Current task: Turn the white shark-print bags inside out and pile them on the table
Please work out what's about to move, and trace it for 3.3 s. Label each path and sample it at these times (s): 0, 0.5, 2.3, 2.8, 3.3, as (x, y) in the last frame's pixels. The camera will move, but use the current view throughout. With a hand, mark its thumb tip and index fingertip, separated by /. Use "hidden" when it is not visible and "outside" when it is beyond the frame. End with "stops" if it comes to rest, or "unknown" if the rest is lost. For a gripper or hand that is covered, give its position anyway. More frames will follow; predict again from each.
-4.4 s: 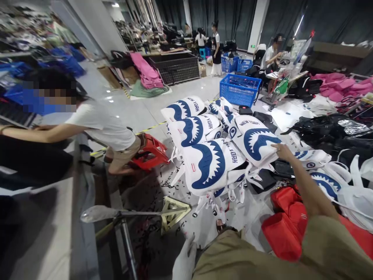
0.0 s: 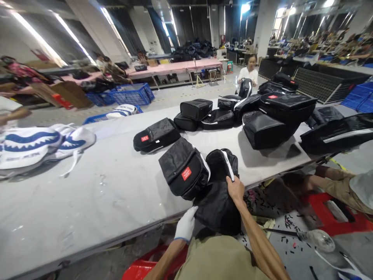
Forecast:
white shark-print bag with black lining: (220, 194) (237, 168) (229, 179) (238, 179) (261, 215)
left hand: (190, 217)/(197, 208) (227, 173)/(226, 169) (221, 185)/(226, 181) (230, 197)/(233, 192) unknown
right hand: (228, 176)/(229, 180) (235, 189)/(240, 192) (257, 162)/(256, 153) (249, 178)/(247, 165) (287, 232)/(287, 223)

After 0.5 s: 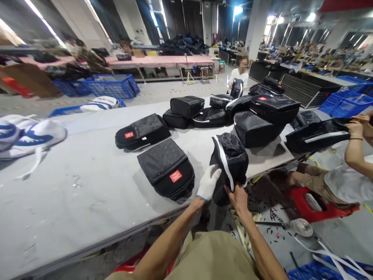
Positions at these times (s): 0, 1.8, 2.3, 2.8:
white shark-print bag with black lining: (229, 166) (220, 177) (230, 176) (252, 208)
left hand: (219, 171)/(218, 167) (212, 184)/(218, 179) (222, 194)/(224, 190) unknown
right hand: (227, 186)/(232, 189) (248, 159)/(247, 151) (240, 175)/(238, 163) (275, 222)/(274, 214)

